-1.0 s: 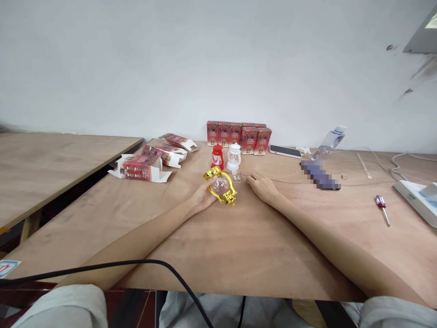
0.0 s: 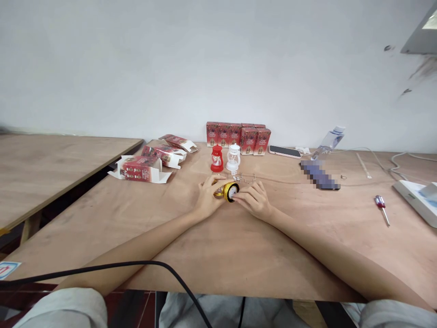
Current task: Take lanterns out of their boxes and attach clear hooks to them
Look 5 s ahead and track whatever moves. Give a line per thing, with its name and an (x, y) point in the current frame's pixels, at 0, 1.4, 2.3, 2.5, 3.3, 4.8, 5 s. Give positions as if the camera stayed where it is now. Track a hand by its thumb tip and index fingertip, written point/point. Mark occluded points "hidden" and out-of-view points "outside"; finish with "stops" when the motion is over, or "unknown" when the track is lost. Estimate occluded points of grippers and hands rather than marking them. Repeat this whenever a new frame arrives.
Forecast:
right hand: (236, 197)/(234, 196) (256, 177)/(251, 176) (233, 192)/(232, 188) (235, 191)/(234, 190) (234, 190)/(234, 193) (241, 181)/(242, 182) (233, 191)/(232, 192)

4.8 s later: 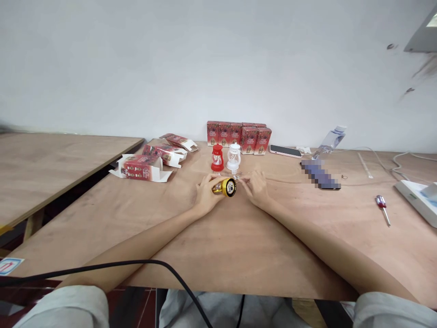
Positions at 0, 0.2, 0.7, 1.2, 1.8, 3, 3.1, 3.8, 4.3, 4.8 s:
gold lantern: (224, 188) (224, 187) (223, 189) (224, 189) (223, 187) (222, 187) (221, 187) (220, 186) (223, 189) (213, 179)
left hand: (225, 193)/(228, 179) (227, 193)/(229, 179) (226, 193)/(229, 182) (227, 193)/(229, 181) (225, 192)/(227, 179) (226, 192)/(228, 179) (225, 191)/(227, 178) (224, 190)/(226, 178) (224, 192)/(228, 180) (222, 182)/(217, 172)
right hand: (241, 180)/(242, 181) (233, 190)/(232, 191) (232, 191)/(231, 193) (232, 191)/(232, 193) (249, 172)/(250, 175) (231, 190)/(230, 190) (234, 187)/(232, 187) (241, 180)/(242, 182) (232, 191)/(230, 193) (249, 175)/(249, 179)

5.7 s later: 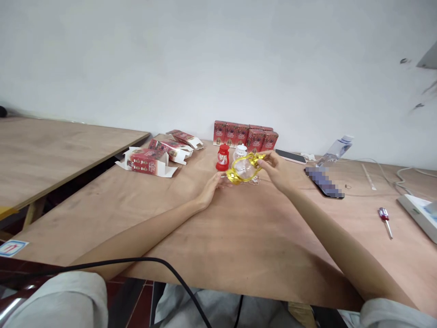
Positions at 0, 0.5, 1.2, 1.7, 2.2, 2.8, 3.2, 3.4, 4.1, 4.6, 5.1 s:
gold lantern: (244, 169) (252, 156) (257, 156) stops
gold lantern: hidden hidden hidden hidden hidden hidden (241, 166) (243, 169) (254, 171) (258, 172) (275, 162)
red cardboard lantern box: (255, 140) (255, 140) (256, 138) (259, 123) (242, 177) (240, 175) (234, 168) (234, 169) (237, 173) (239, 174) (234, 169)
left hand: (221, 172)/(232, 177) (229, 180)/(231, 185) (229, 181)/(231, 186) (230, 181)/(230, 184) (228, 179)/(226, 173) (218, 169)/(221, 171) (211, 163)/(218, 167) (212, 164)/(218, 167) (217, 169)/(219, 168) (220, 173)/(219, 169) (216, 168)/(215, 168)
right hand: (257, 161)/(258, 159) (257, 153)/(258, 147) (260, 144)/(258, 128) (258, 131)/(269, 116) (259, 172)/(256, 168) (266, 170)/(260, 161) (269, 171)/(261, 174) (268, 174)/(257, 171) (253, 175)/(253, 177) (256, 172)/(257, 175) (297, 153)/(300, 156)

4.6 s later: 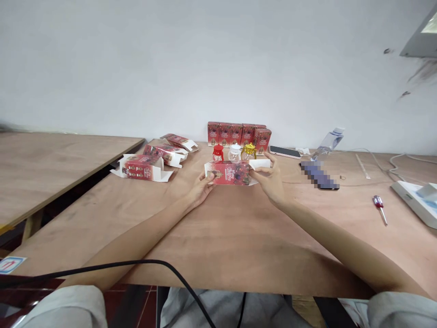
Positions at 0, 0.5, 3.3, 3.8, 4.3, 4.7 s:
gold lantern: (250, 170) (266, 159) (275, 175) stops
red cardboard lantern box: (230, 174) (226, 169) (207, 221) (209, 221) (224, 204) (235, 184)
right hand: (249, 170)/(251, 173) (288, 149)/(291, 151) (231, 207)/(234, 193) (237, 207)/(240, 195) (235, 183)/(242, 174) (233, 189)/(236, 184)

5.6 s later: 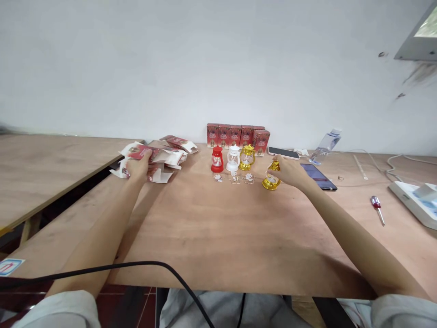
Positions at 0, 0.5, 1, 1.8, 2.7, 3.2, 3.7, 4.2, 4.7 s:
gold lantern: (272, 176) (256, 179) (233, 188) (231, 184) (228, 187) (227, 187) (235, 199) (237, 205) (231, 191)
red cardboard lantern box: (140, 153) (156, 152) stops
thin clear plastic hook: hidden hidden hidden hidden hidden hidden (252, 186) (249, 188) (261, 181)
left hand: (152, 151)/(151, 161) (157, 149)/(158, 152) (237, 204)/(233, 193) (233, 200)/(227, 185) (229, 202)/(227, 194) (228, 201)/(226, 198) (233, 216)/(236, 206) (230, 221)/(235, 213) (234, 207)/(233, 197)
right hand: (268, 171)/(273, 161) (254, 167)/(260, 168) (236, 185)/(236, 172) (227, 207)/(224, 193) (235, 188)/(244, 197) (232, 192)/(239, 200) (250, 169)/(267, 182) (243, 177)/(257, 189) (260, 159)/(268, 178)

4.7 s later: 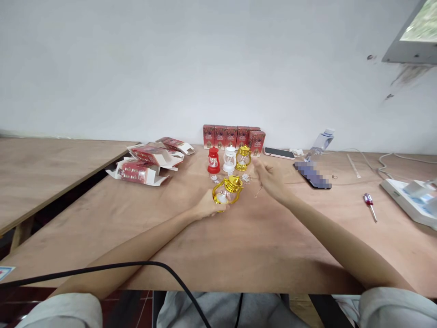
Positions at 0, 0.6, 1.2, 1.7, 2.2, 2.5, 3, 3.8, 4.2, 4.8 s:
left hand: (230, 207)/(230, 197) (231, 200)/(225, 195) (232, 208)/(230, 189) (228, 199)/(216, 182) (229, 201)/(228, 188) (231, 204)/(231, 192) (224, 196)/(222, 182) (227, 199)/(229, 187) (226, 203)/(230, 192) (225, 200)/(226, 187)
right hand: (254, 160)/(263, 178) (262, 176)/(263, 179) (250, 188)/(249, 177) (247, 193)/(240, 179) (237, 206)/(235, 200) (236, 203)/(234, 203) (254, 181)/(253, 183) (237, 195)/(235, 196) (236, 196)/(235, 199) (253, 180)/(251, 184)

